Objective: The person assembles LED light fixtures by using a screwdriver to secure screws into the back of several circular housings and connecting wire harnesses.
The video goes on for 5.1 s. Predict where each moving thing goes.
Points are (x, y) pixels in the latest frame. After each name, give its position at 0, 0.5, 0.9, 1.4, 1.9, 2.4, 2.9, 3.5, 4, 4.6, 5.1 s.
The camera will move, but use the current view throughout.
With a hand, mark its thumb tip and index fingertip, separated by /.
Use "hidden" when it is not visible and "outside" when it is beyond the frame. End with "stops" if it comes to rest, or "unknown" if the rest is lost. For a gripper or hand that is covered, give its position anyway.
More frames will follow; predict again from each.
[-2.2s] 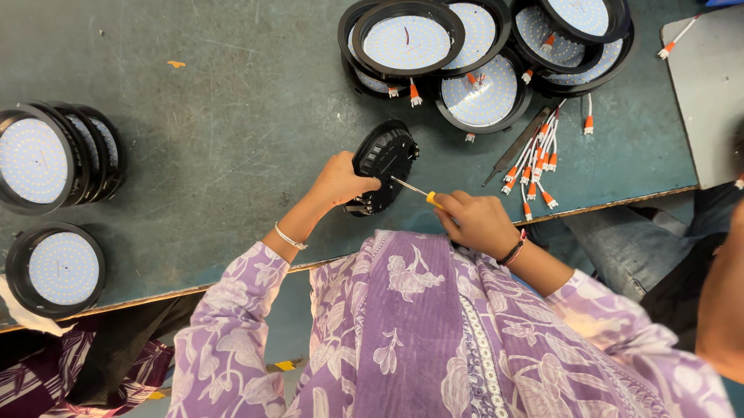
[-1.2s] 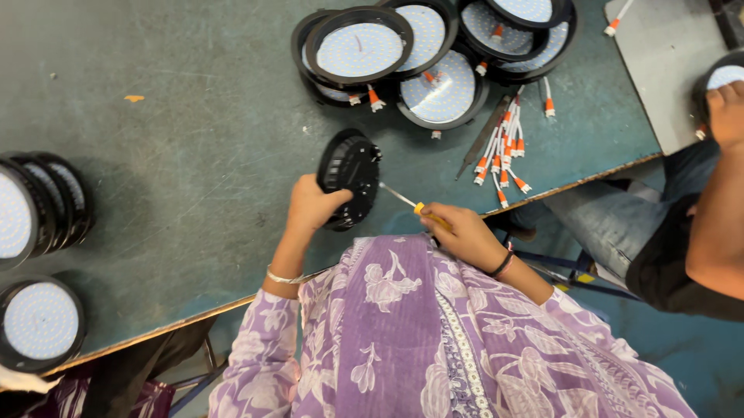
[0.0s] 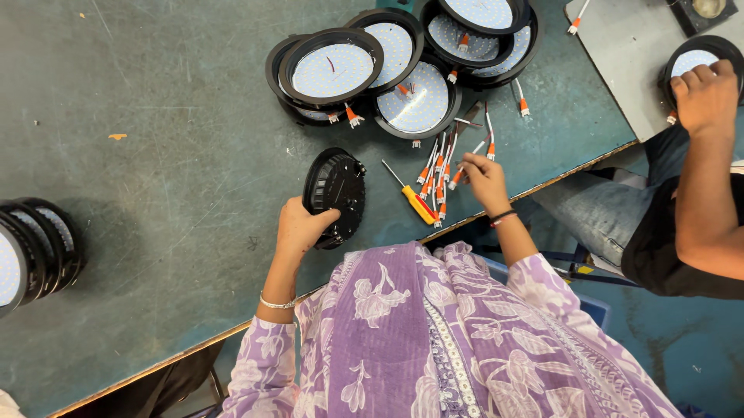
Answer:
round black LED housing: (335, 197) (341, 199) (340, 201) (339, 201) (338, 201) (340, 200) (377, 183) (396, 196) (406, 202) stops
white wire with orange connector: (467, 164) (426, 176) (387, 186) (389, 187) (387, 193) (388, 197) hidden hidden hidden hidden hidden
left hand: (334, 213)/(328, 208) (338, 213)/(335, 206) (338, 215)/(334, 210) (338, 216)/(334, 208) (338, 213)/(334, 204) (341, 216)/(337, 210) (368, 234)/(379, 206) (372, 241)/(392, 226) (378, 245)/(399, 231) stops
right hand: (465, 164)/(461, 156) (425, 176)/(410, 183) (385, 187)/(376, 195) (368, 196)/(376, 194) (363, 198)/(372, 199) (363, 202)/(374, 205) (408, 176)/(377, 171) (558, 118)/(561, 100) (649, 116)/(647, 113) (673, 59)/(662, 64) (635, 93)/(624, 90)

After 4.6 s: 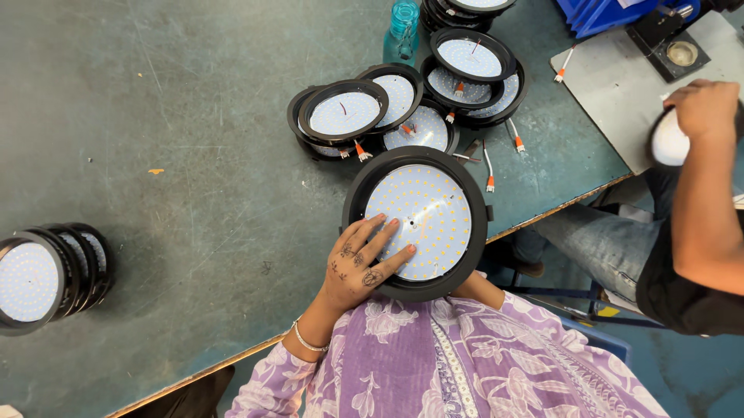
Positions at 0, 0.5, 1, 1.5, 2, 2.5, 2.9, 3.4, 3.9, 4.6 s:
round black LED housing: (415, 222) (420, 222) (421, 227) (416, 224) (410, 215) (360, 210) (366, 214) stops
white wire with orange connector: (489, 167) (489, 167) (489, 167) (489, 167) (489, 167) (489, 167) (512, 167) (490, 176) (416, 206) (410, 210)
left hand: (394, 259)/(413, 247) (395, 257)/(416, 245) (397, 262)/(417, 249) (396, 259)/(415, 244) (394, 256)/(409, 234) (366, 229)/(358, 228) (370, 231)/(361, 231) (367, 230)/(361, 225) stops
right hand: (670, 95)/(661, 99) (637, 125)/(626, 122) (648, 112)/(642, 102) (647, 123)/(635, 115) (472, 187)/(478, 177) (491, 168)/(498, 162) (508, 163)/(501, 156) (463, 181)/(462, 181) (394, 214)/(401, 212) (383, 217)/(388, 216)

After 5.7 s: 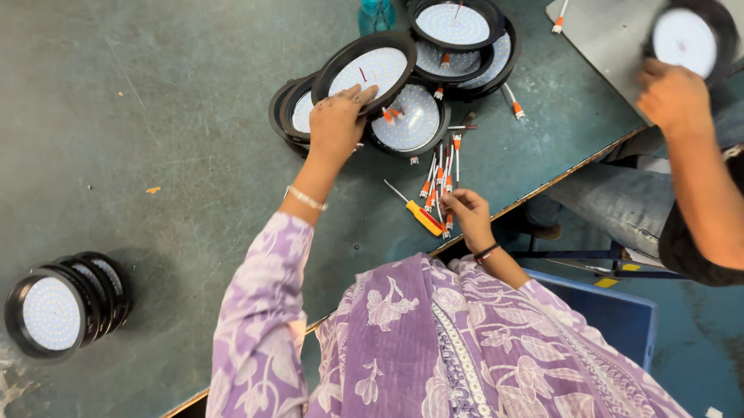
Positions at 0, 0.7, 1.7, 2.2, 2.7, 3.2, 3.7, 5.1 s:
yellow and red screwdriver: (414, 208) (403, 206) (411, 218) (399, 225) (413, 218) (438, 210) (416, 241) (461, 226)
round black LED housing: (49, 312) (49, 312) (19, 310) (202, 213) (259, 198) (325, 207) (362, 222) (357, 204)
round black LED housing: (79, 300) (79, 300) (58, 311) (135, 272) (209, 233) (282, 195) stops
round black LED housing: (103, 287) (103, 287) (75, 313) hidden hidden hidden hidden hidden
left hand: (363, 113)/(373, 86) (190, 222)/(130, 211) (120, 293)/(101, 276) (268, 249)/(273, 230) (317, 229)/(302, 219) (333, 207)/(301, 222) (364, 218)/(360, 206) (360, 220)/(351, 217)
right hand: (447, 197)/(445, 198) (407, 223)/(410, 208) (414, 230)/(417, 214) (402, 236)/(402, 219) (420, 226)/(416, 212) (448, 219)/(439, 208) (420, 251)/(415, 240) (475, 231)/(466, 232)

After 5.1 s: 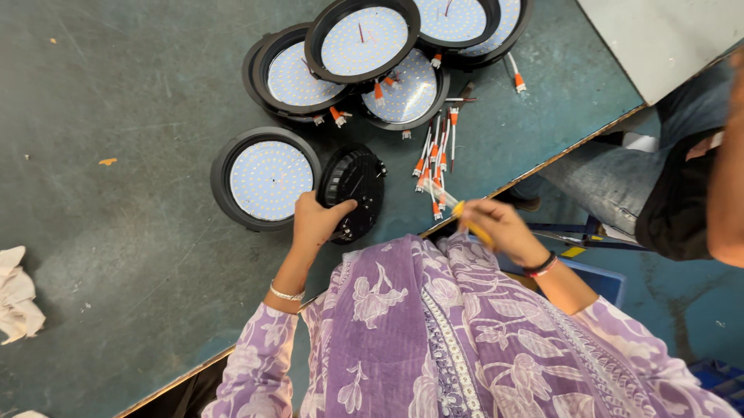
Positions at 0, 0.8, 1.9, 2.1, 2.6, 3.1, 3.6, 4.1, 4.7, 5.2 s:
yellow and red screwdriver: (459, 210) (492, 141) stops
round black LED housing: (352, 194) (353, 195) (352, 198) (351, 198) (352, 197) (351, 197) (351, 198) (353, 199) (384, 184) (479, 146)
white wire with orange connector: hidden (468, 149) (405, 187) (404, 189) (401, 195) (402, 210) (400, 203) (399, 198) (422, 207) (511, 191)
left hand: (352, 203)/(343, 198) (353, 200)/(345, 193) (354, 200)/(347, 194) (354, 200)/(348, 193) (354, 199)/(348, 193) (355, 199)/(347, 192) (355, 200)/(348, 194) (355, 201)/(348, 194) (380, 203)/(366, 200) (425, 180)/(450, 162)
right hand: (472, 214)/(463, 215) (443, 161)/(446, 143) (379, 193)/(391, 191) (379, 191)/(389, 191) (375, 197)/(388, 200) (374, 202)/(387, 203) (376, 202)/(386, 200) (378, 199)/(385, 201) (409, 205)/(408, 189) (495, 153)/(464, 150)

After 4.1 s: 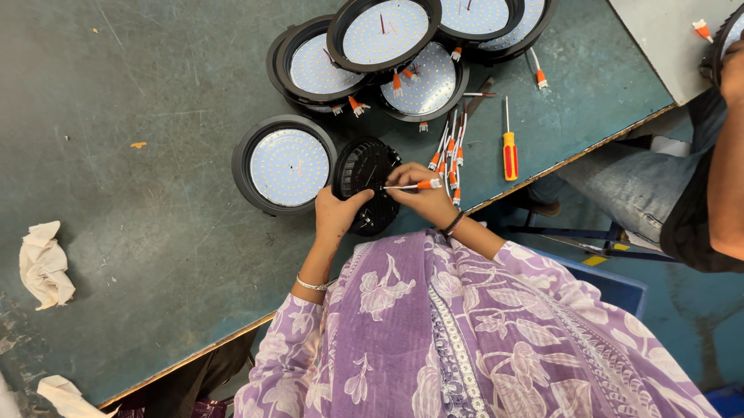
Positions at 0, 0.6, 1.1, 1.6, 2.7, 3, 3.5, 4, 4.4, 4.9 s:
yellow and red screwdriver: (509, 139) (509, 139) (509, 139) (509, 139) (444, 202) (430, 210) (424, 204) (421, 204) (432, 215) (514, 148)
round black LED housing: (367, 186) (394, 170) (483, 135) (589, 61) (571, 76) stops
round black LED housing: (286, 165) (286, 165) (286, 165) (289, 158) (369, 185) (373, 187) (372, 186) (376, 189) stops
white wire with orange connector: (413, 186) (432, 194) (510, 182) (565, 103) (551, 120) stops
left hand: (369, 192)/(362, 185) (394, 194)/(380, 191) (439, 171)/(465, 153) (329, 205)/(311, 181) (367, 191)/(363, 183) (368, 198)/(365, 188) (371, 198)/(369, 193) (374, 202)/(370, 197) (377, 200)/(370, 198) (377, 197)/(373, 191)
right hand: (392, 191)/(399, 193) (423, 197)/(422, 182) (512, 146)/(480, 144) (591, 87)/(573, 78) (449, 211)/(444, 201) (434, 219)/(430, 207) (426, 219)/(423, 210) (424, 221)/(421, 215) (443, 213)/(436, 221) (506, 164)/(506, 155)

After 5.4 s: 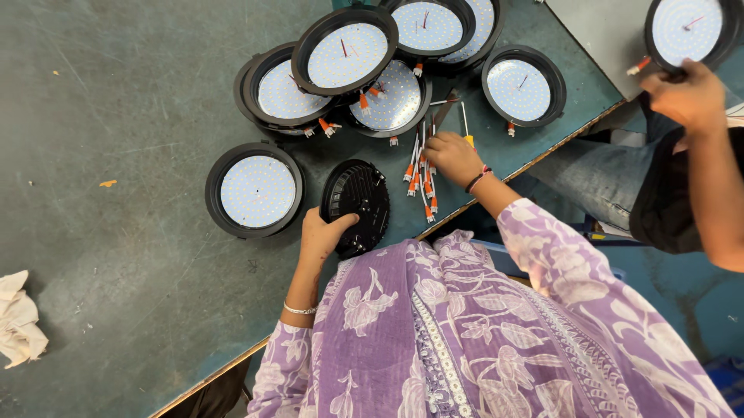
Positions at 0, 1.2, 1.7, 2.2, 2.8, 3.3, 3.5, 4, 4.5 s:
round black LED housing: (356, 208) (353, 211) (353, 212) (353, 211) (355, 211) (354, 211) (356, 210) (356, 211) (397, 176)
white wire with orange connector: (424, 160) (400, 201) (395, 190) (397, 193) (398, 196) (403, 208) (396, 218) (392, 216) (405, 225)
left hand: (353, 218)/(350, 212) (353, 220)/(349, 213) (352, 221)/(349, 214) (352, 222)/(348, 214) (354, 221)/(350, 215) (354, 221)/(351, 215) (355, 220)/(351, 215) (355, 221)/(353, 215) (387, 214)/(403, 187)
right hand: (431, 158)/(426, 154) (381, 211)/(386, 208) (380, 204)/(383, 196) (378, 207)/(382, 198) (376, 208)/(388, 204) (376, 213)/(386, 212) (373, 217)/(385, 217) (373, 217)/(383, 217) (444, 173)/(411, 170)

